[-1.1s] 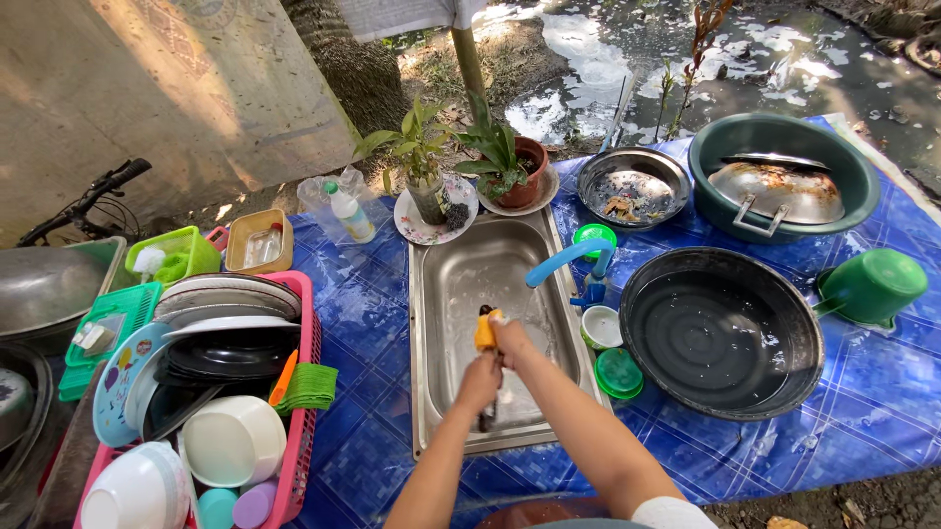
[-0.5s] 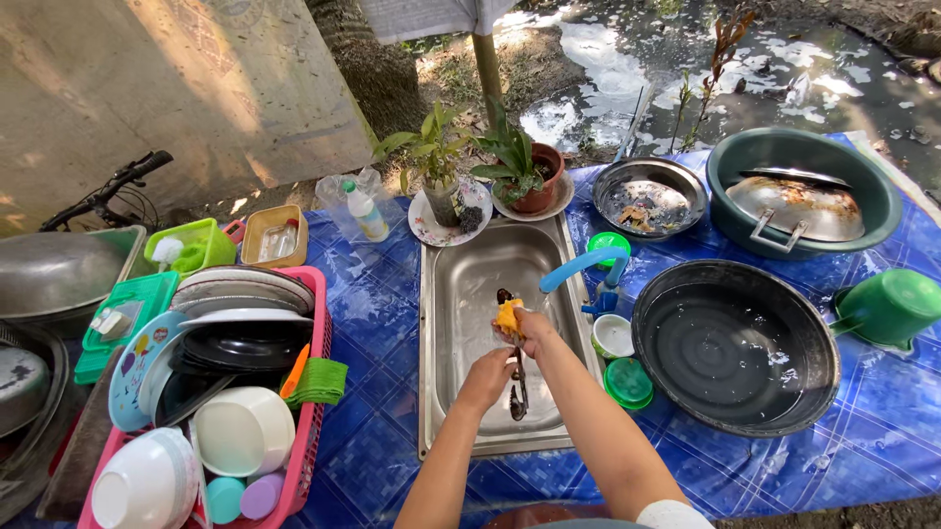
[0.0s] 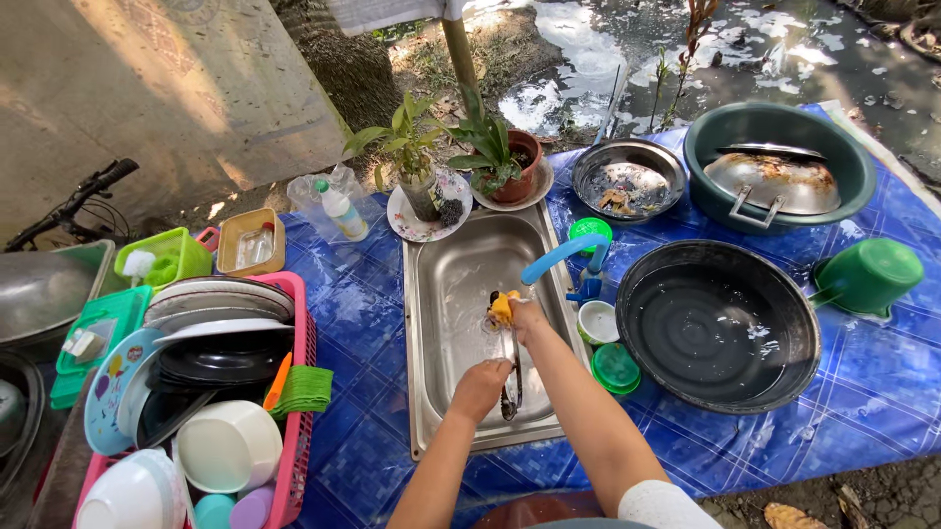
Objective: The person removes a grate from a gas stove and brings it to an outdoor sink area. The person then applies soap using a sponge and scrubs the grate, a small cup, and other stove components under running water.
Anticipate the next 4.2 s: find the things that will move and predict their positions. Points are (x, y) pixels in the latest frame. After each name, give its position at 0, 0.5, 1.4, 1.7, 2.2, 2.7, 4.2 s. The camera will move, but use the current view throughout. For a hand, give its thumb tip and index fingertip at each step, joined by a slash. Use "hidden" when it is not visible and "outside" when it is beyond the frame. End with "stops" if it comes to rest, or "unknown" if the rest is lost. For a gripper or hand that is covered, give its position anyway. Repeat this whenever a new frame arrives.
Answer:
metal stove burner grate: (507, 357) (504, 353) (493, 354) (502, 336) (496, 333) (488, 343) (479, 388)
yellow-orange sponge: (503, 306) (499, 308) (508, 342) (510, 320) (492, 326) (511, 311) (576, 342)
left hand: (500, 376)/(502, 375) (499, 366)/(500, 366) (471, 314)/(471, 311) (512, 339)/(501, 316) (501, 344)/(506, 345) (484, 339)/(486, 341) (476, 349)/(480, 347)
right hand: (504, 294)/(495, 300) (499, 297)/(494, 301) (514, 331)/(503, 335) (511, 314)/(498, 316) (499, 316)/(491, 316) (511, 304)/(507, 313) (474, 327)/(469, 324)

